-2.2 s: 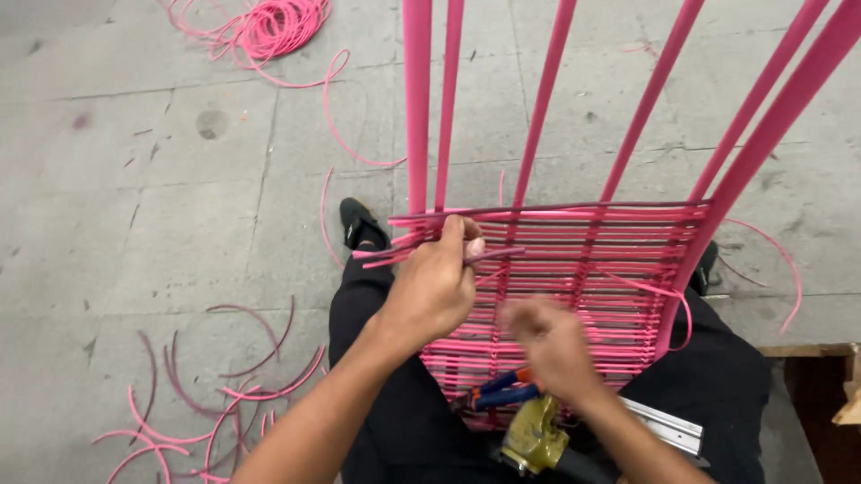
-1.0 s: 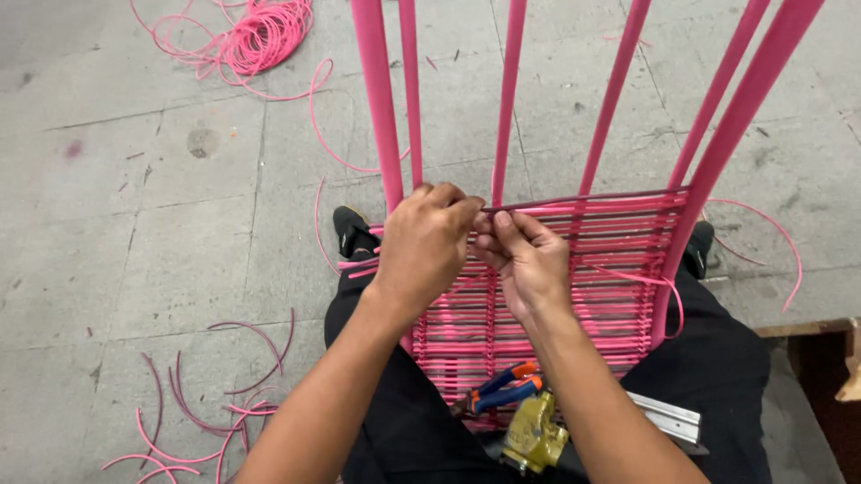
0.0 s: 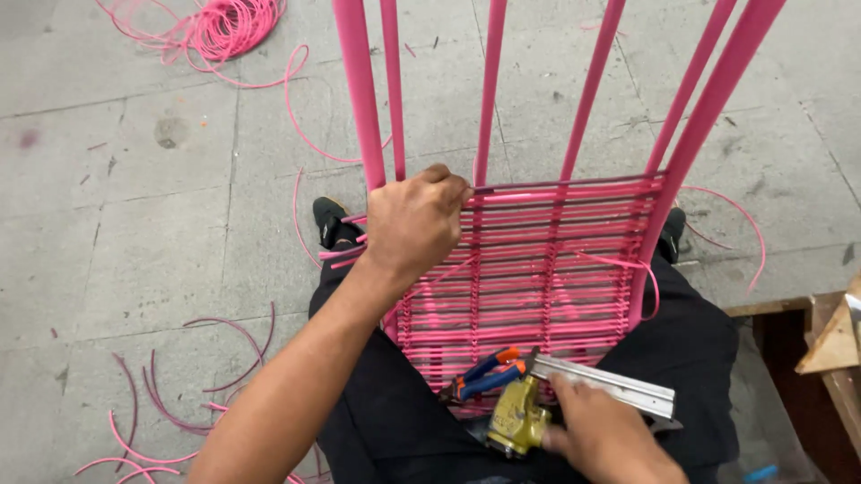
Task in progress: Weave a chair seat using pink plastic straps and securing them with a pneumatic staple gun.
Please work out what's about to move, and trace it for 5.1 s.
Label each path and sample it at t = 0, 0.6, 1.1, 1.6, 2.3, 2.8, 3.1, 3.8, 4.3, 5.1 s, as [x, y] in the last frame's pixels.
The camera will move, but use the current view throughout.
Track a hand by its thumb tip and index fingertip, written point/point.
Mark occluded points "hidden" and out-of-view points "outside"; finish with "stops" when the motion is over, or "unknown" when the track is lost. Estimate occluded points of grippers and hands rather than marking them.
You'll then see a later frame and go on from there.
yellow pneumatic staple gun: [545, 414] [534, 385] [520, 266] [517, 265] [513, 269] [500, 286] [509, 386] [560, 401] [589, 398] [589, 398]
blue and orange cutting pliers: [486, 376] [486, 376] [486, 376] [486, 376] [486, 376] [486, 376] [486, 376] [486, 376] [452, 386] [501, 221]
short dark purple strap piece: [476, 191] [476, 185] [468, 185] [466, 186] [465, 186] [474, 195] [473, 188] [469, 190] [464, 211] [461, 203]
pink woven chair frame: [518, 239] [515, 235] [513, 231] [509, 232] [509, 232] [517, 238] [512, 239] [507, 238] [500, 229] [488, 221]
left hand: [468, 189]/[464, 193] [451, 197]/[457, 197] [450, 198]/[457, 192] [448, 199]/[455, 192] [447, 198]/[454, 194] [451, 199]/[462, 195] [453, 194]/[460, 193] [459, 196]/[461, 193] [456, 218]/[453, 223] [437, 239]/[438, 221]
right hand: [548, 434]/[553, 379] [563, 431]/[551, 356] [476, 307]/[483, 329] [474, 305]/[482, 330] [473, 304]/[478, 312] [487, 325]/[498, 286] [534, 429]/[520, 339] [563, 450]/[549, 381] [478, 386]/[469, 374] [540, 265]/[536, 238]

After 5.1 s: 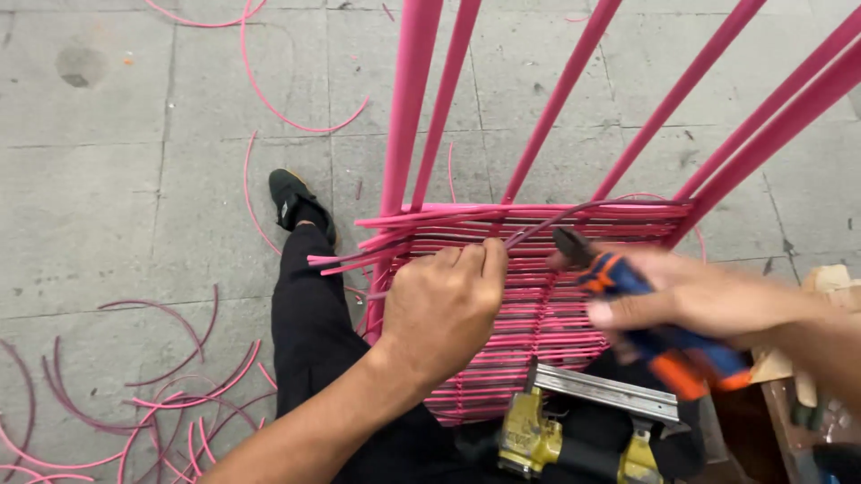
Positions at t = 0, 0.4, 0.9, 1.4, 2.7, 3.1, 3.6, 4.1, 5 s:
blue and orange cutting pliers: [635, 307] [602, 148] [570, 134] [571, 143] [645, 208] [529, 389] [502, 392] [516, 389] [492, 429]
short dark purple strap piece: [515, 241] [505, 241] [507, 240] [505, 242] [498, 239] [516, 224] [532, 238] [528, 222] [525, 213]
pink woven chair frame: [531, 258] [508, 243] [499, 238] [504, 238] [525, 277] [549, 277] [563, 271] [556, 274] [543, 266]
left hand: [481, 279]/[485, 258] [480, 283]/[477, 253] [481, 283]/[478, 247] [480, 282]/[479, 248] [469, 260]/[469, 249] [476, 238]/[497, 215] [501, 236]/[527, 228] [491, 230]/[505, 220] [487, 224]/[507, 200]
right hand: [590, 316]/[573, 278] [610, 207]/[615, 183] [591, 193]/[581, 184] [567, 190]/[569, 186] [584, 208]/[591, 227] [467, 425]/[468, 411] [446, 411]/[454, 397] [464, 413]/[459, 383] [543, 185]/[559, 190]

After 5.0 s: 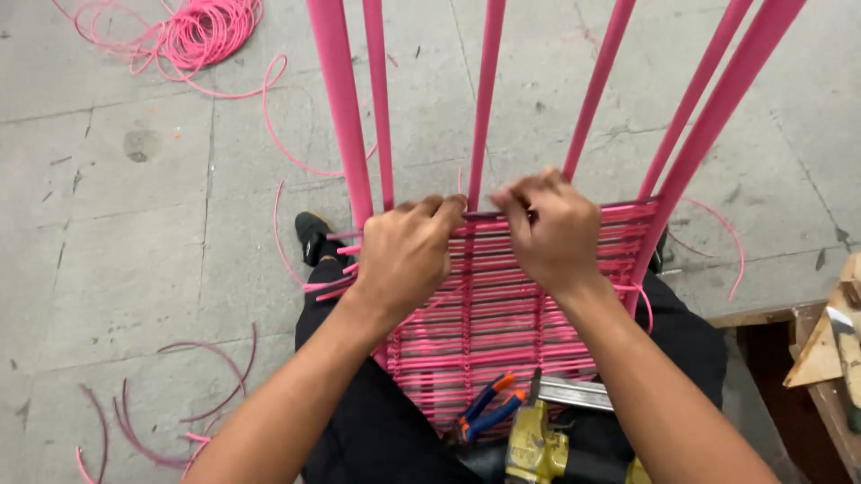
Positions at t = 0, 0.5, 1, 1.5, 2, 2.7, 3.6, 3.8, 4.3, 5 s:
yellow pneumatic staple gun: [558, 437] [558, 437] [560, 443] [562, 450] [525, 321] [507, 308] [506, 308] [503, 302] [542, 440] [566, 442]
short dark purple strap piece: [479, 215] [479, 221] [475, 220] [475, 229] [470, 227] [465, 224] [465, 220] [470, 218] [472, 228] [261, 291]
pink woven chair frame: [504, 262] [504, 270] [504, 269] [502, 277] [500, 270] [500, 268] [499, 264] [507, 265] [511, 274] [509, 281]
left hand: [444, 229]/[461, 205] [454, 227]/[460, 226] [452, 225]/[458, 226] [445, 236]/[454, 231] [445, 240]/[452, 234] [451, 227]/[446, 231] [449, 224]/[447, 227] [459, 222]/[448, 232] [459, 231]/[456, 231] [256, 304]/[261, 297]
right hand: [496, 188]/[513, 190] [490, 207]/[500, 208] outside/[550, 395] outside/[560, 393] [492, 349]/[493, 342] [472, 342]/[472, 334] [474, 341]/[469, 330] [469, 342]/[470, 322] outside/[542, 387] outside/[557, 434]

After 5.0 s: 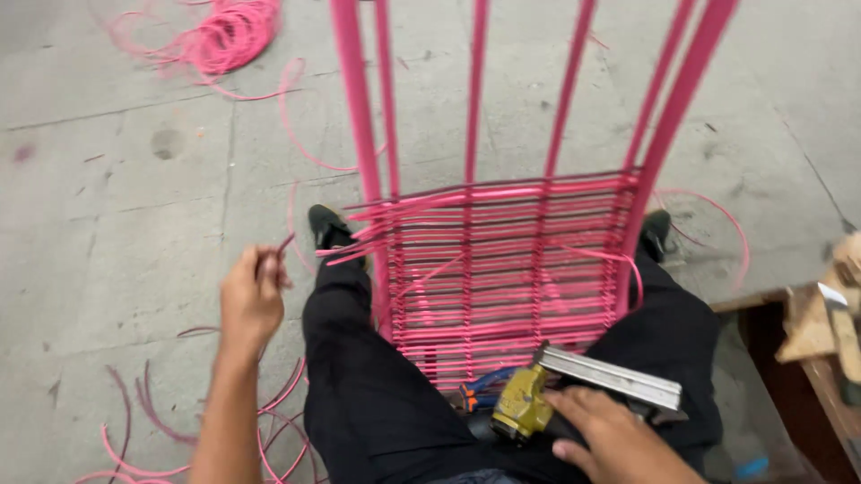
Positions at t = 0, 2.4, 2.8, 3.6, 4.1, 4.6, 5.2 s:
short dark purple strap piece: [280, 249] hidden hidden [311, 302] [321, 306] [315, 311] [316, 303]
right hand: [557, 447]/[549, 391] [837, 444]/outside [835, 449]/outside [840, 455]/outside [566, 404]/[559, 388] [644, 457]/[638, 388] [510, 434]/[505, 402]

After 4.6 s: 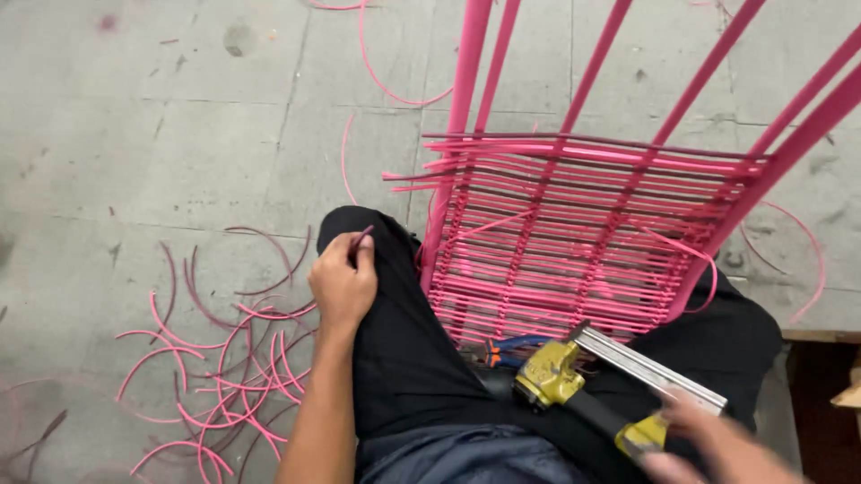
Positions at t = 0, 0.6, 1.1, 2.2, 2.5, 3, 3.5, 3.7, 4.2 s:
short dark purple strap piece: [361, 238] [363, 231] [389, 214] [371, 232] [376, 235] [462, 241] [419, 236] [419, 252] [421, 254]
left hand: [367, 239]/[362, 237] [369, 228]/[364, 227] [398, 211]/[394, 209] [380, 227]/[374, 227] [381, 220]/[393, 225] [491, 229]/[460, 251] [443, 225]/[438, 217] [436, 237]/[437, 236] [447, 236]/[449, 236]
right hand: [659, 459]/[667, 391] [534, 404]/[534, 372] [531, 386]/[532, 359] [522, 375]/[520, 355] [523, 372]/[525, 352] [527, 368]/[528, 351] [527, 369]/[529, 352] stops

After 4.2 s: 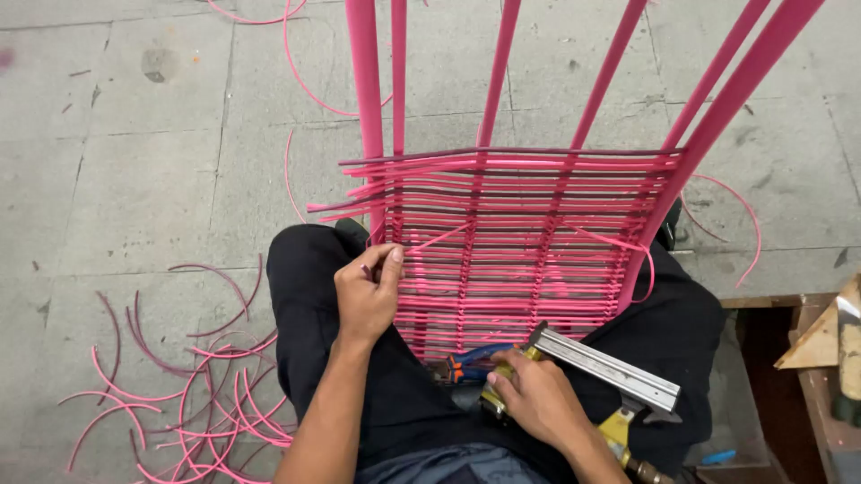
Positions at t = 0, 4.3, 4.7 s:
yellow pneumatic staple gun: [570, 393] [581, 424] [581, 424]
short dark purple strap piece: [374, 269] [260, 264] [259, 260]
left hand: [397, 248]/[401, 246] [271, 241]/[294, 230] [269, 237]/[296, 228]

